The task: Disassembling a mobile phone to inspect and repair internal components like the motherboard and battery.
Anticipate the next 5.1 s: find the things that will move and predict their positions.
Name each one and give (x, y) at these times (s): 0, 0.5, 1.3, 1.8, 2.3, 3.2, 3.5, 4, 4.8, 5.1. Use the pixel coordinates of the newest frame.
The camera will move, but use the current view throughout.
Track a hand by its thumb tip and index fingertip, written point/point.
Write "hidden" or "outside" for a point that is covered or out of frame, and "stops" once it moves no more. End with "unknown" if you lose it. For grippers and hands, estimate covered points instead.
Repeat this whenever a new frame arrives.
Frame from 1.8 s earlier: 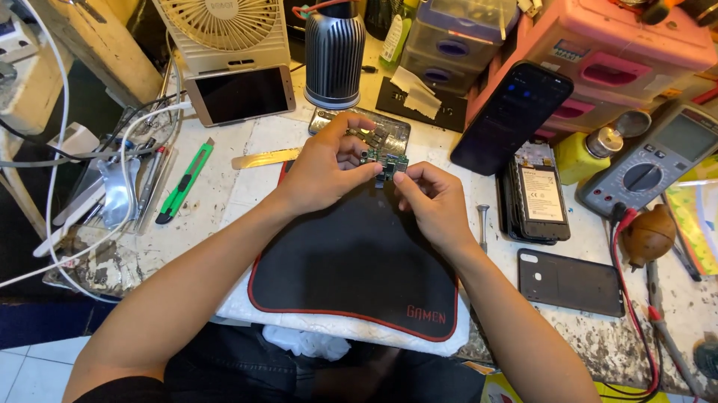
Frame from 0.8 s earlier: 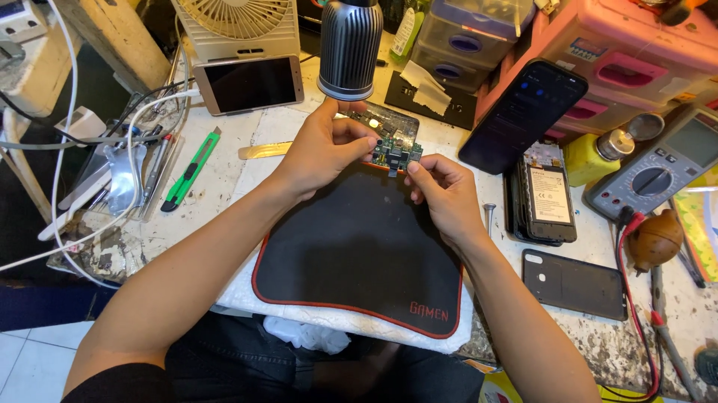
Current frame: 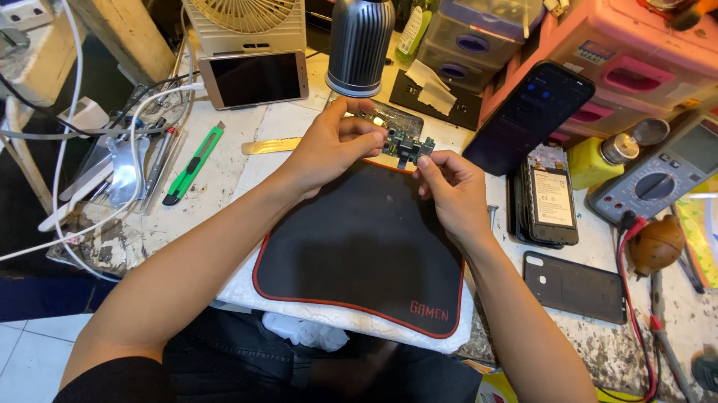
small green phone motherboard: (407, 148) (399, 156) (391, 164) stops
left hand: (382, 137)/(372, 109) (387, 161)/(381, 115) stops
right hand: (421, 158)/(417, 165) (407, 169)/(408, 175) (430, 168)/(428, 163) (417, 171)/(412, 173) (416, 170)/(412, 172) (544, 139)/(546, 144) (565, 109)/(550, 125) (529, 151)/(545, 129) (521, 147)/(544, 127) (530, 141)/(541, 123)

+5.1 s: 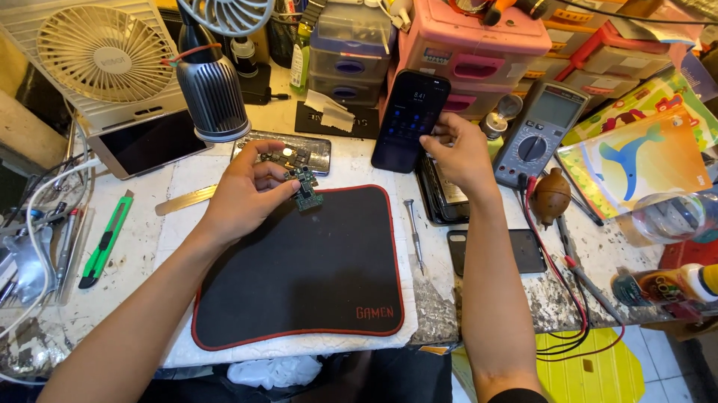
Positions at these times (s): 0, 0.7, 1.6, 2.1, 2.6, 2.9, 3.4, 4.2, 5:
left hand: (294, 188)/(282, 148) (294, 188)/(282, 149) (298, 191)/(287, 153) (299, 196)/(289, 155) (298, 199)/(291, 155) (298, 198)/(292, 156) (297, 197)/(290, 155) (302, 209)/(302, 164) (300, 203)/(296, 161)
right hand: (420, 139)/(425, 122) (413, 147)/(431, 122) (464, 110)/(451, 108) (322, 199)/(327, 183) (354, 194)/(370, 182) (357, 192)/(374, 180) (361, 186)/(377, 174) (323, 203)/(331, 194) (328, 194)/(325, 193)

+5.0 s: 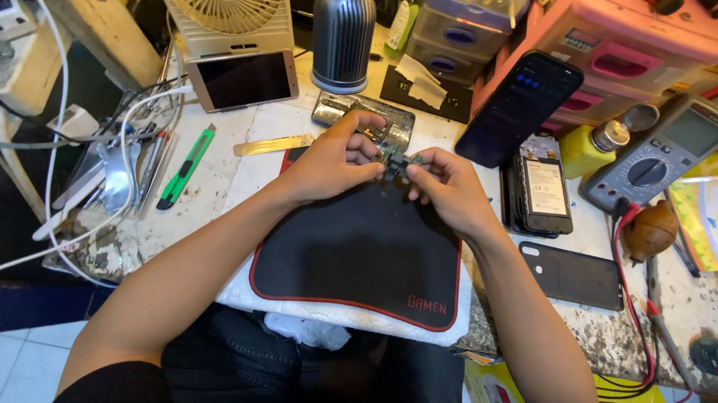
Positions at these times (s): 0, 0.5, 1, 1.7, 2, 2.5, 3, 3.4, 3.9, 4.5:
small green phone motherboard: (398, 163) (401, 157) (423, 156) (422, 160) (418, 162) (414, 165) (408, 169) stops
flat metal pry tool: (274, 144) (274, 144) (274, 144) (288, 146) (328, 117) (358, 122) (360, 134) (361, 135) (367, 146) (368, 147)
left hand: (379, 171)/(384, 126) (387, 171)/(386, 118) (376, 162)/(383, 112) (266, 154)/(268, 142) (325, 136)/(313, 133) (386, 145)/(387, 139) (390, 151)/(388, 151) (393, 152)/(391, 153) (394, 153)/(391, 156) (399, 155)/(399, 157)
right hand: (408, 168)/(404, 167) (402, 175)/(406, 170) (419, 157)/(424, 159) (417, 162)/(426, 156) (413, 165)/(422, 160) (406, 166)/(417, 161) (402, 173)/(412, 168) stops

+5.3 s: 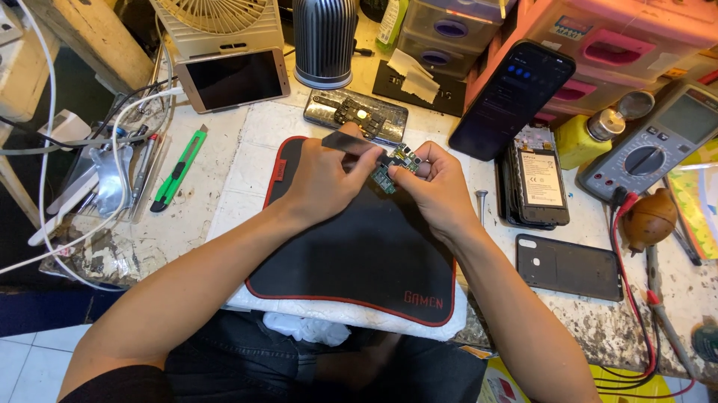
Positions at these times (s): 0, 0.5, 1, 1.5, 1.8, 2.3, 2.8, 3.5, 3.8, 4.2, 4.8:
small green phone motherboard: (396, 166) (400, 165) (398, 167) (396, 167) (399, 166) (397, 168) (397, 168) (396, 168) (396, 168) (398, 172) (415, 155)
left hand: (379, 148)/(377, 152) (391, 154)/(380, 163) (381, 150)/(373, 160) (377, 143)/(369, 155) (393, 152)/(378, 164) (386, 153)/(375, 165) (382, 147)/(377, 157) (385, 150)/(379, 154) (385, 149)/(380, 155) (378, 138)/(374, 142) (362, 136)/(373, 156)
right hand: (393, 171)/(406, 169) (393, 168)/(406, 169) (393, 171)/(406, 171) (394, 172)/(407, 171) (395, 169)/(408, 170) (394, 171)/(407, 171) (393, 170)/(407, 171) (393, 171)/(406, 171) (392, 169)/(406, 170) (393, 172)/(404, 170) (410, 156)/(414, 154)

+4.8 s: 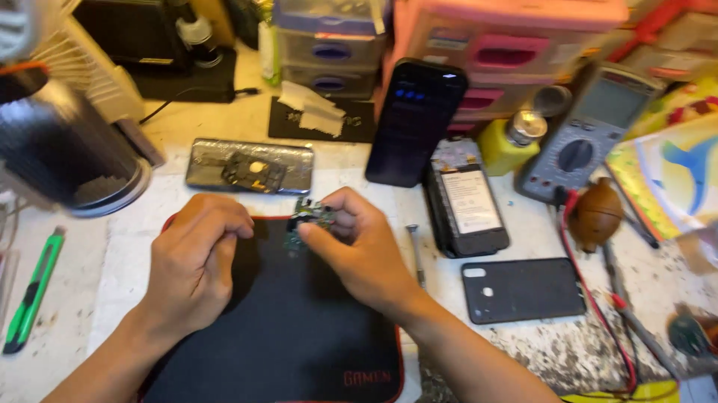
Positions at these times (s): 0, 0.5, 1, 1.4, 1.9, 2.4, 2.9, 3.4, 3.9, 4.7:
small green phone motherboard: (307, 221) (297, 237) (293, 232) (288, 235) (287, 235) (286, 244) (283, 243) (285, 243) (285, 242) (284, 235)
flat metal pry tool: (215, 251) (225, 262) (202, 239) (200, 238) (196, 237) (174, 236) (172, 234) (170, 235) (172, 234) (223, 244)
left hand: (227, 219)/(250, 239) (291, 267)/(272, 253) (268, 239)/(269, 241) (274, 267)/(276, 236) (257, 249)/(271, 242) (258, 260)/(273, 256) (256, 257)/(270, 252) (257, 261)/(270, 254) (256, 261)/(267, 256) (281, 260)/(267, 260)
right hand: (299, 225)/(309, 218) (290, 248)/(301, 244) (292, 244)/(299, 238) (285, 244)/(288, 232) (290, 234)/(294, 224) (297, 241)/(294, 230) (286, 240)/(285, 226) (292, 240)/(289, 225) (295, 238)/(291, 223) (285, 256)/(299, 240)

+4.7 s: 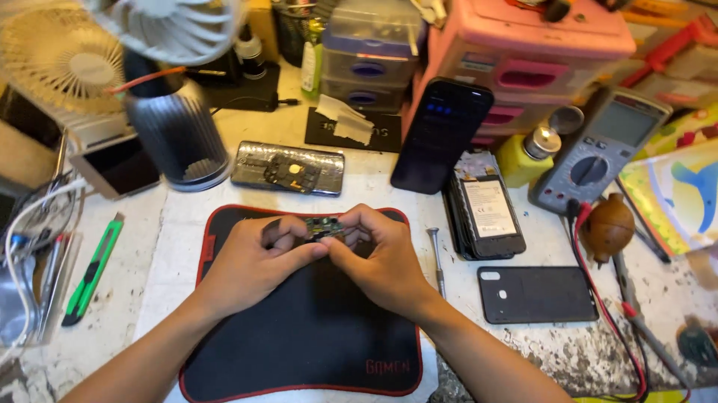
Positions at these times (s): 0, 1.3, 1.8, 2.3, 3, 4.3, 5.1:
small green phone motherboard: (323, 228) (296, 285) (303, 283) (315, 249) (318, 236) stops
flat metal pry tool: (273, 232) (227, 185) (209, 197) (194, 208) stops
left hand: (319, 250)/(306, 250) (224, 183)/(207, 187) (209, 213)/(189, 193) (283, 263)/(315, 200) (311, 243)/(311, 199) (308, 247)/(307, 201) (310, 250)/(312, 193)
right hand: (324, 246)/(336, 233) (307, 299)/(291, 266) (323, 300)/(296, 254) (329, 264)/(321, 208) (324, 254)/(323, 223) (322, 253)/(321, 229) (336, 236)/(337, 195)

